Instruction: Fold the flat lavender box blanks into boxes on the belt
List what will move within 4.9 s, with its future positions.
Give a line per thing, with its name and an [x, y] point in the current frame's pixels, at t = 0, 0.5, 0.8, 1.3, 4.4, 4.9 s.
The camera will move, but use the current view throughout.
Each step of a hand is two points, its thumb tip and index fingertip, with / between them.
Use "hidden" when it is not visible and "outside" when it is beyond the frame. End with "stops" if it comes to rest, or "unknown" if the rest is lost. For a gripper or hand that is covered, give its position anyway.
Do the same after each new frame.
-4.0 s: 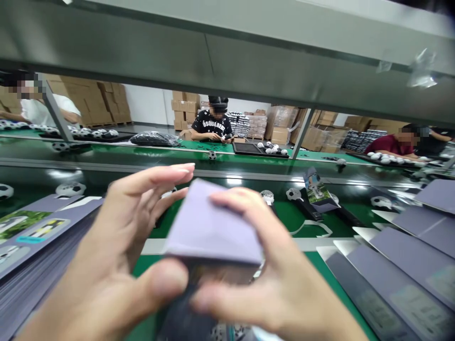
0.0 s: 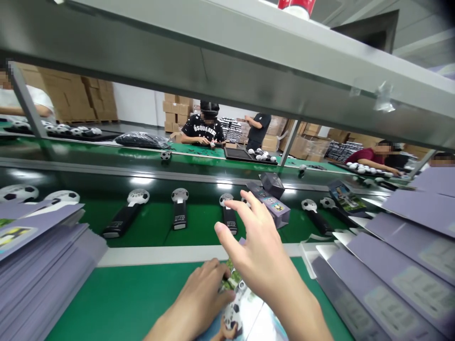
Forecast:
lavender printed box: [239, 305] [237, 310] [226, 311] [204, 253] [240, 187] [240, 187]
lavender printed box: hidden hidden hidden [253, 307] hidden [216, 311]
right hand: [223, 224]/[222, 207] [219, 228]/[220, 214] [221, 227]/[221, 215] [249, 198]/[276, 179] [210, 229]/[219, 193] [237, 228]/[241, 217]

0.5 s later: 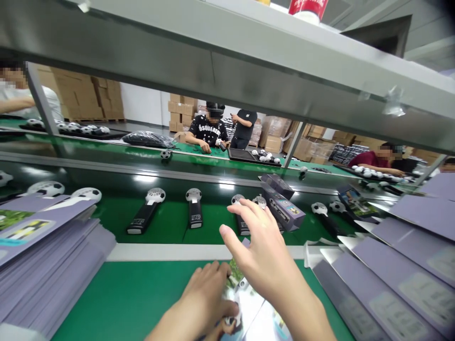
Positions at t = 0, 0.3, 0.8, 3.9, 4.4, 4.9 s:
lavender printed box: [242, 308] [231, 308] [212, 250] [246, 187] stops
lavender printed box: hidden hidden [259, 304] hidden [223, 307] [208, 302]
left hand: [236, 300]/[229, 280] [225, 292]/[214, 289] [194, 215]/[177, 227] unknown
right hand: [226, 227]/[226, 213] [228, 226]/[227, 214] [256, 198]/[282, 180] [218, 227]/[226, 193] [242, 228]/[246, 217] [229, 252]/[237, 246]

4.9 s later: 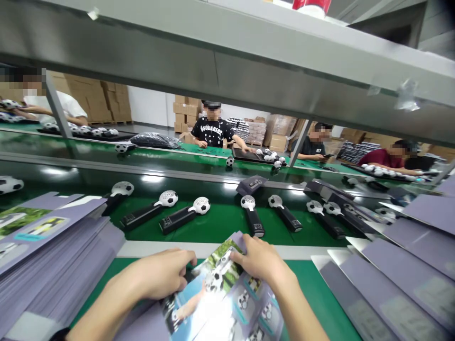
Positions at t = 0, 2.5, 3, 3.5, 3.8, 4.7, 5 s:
lavender printed box: [213, 298] [228, 233] [187, 249] [233, 223] [317, 190] [373, 212] [373, 212]
lavender printed box: hidden [287, 282] [287, 282] [287, 282] [231, 291] [208, 256] [224, 235]
left hand: [195, 283]/[191, 273] [217, 262]/[213, 227] unknown
right hand: [234, 250]/[242, 244] [287, 246]/[225, 176] [156, 323]/[192, 228] [226, 244]/[243, 187] [320, 188]/[343, 174] [238, 203]/[228, 206] unknown

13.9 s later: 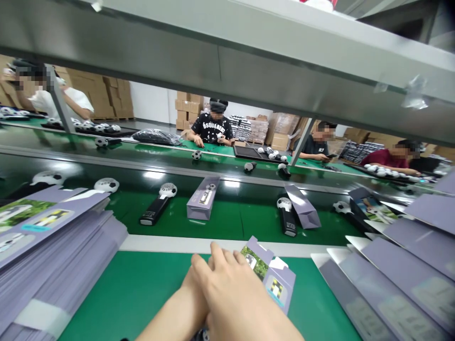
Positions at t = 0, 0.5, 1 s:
lavender printed box: [263, 279] [245, 255] [229, 233]
right hand: [214, 324]/[194, 256] [224, 336]/[200, 262] [261, 204]/[286, 173]

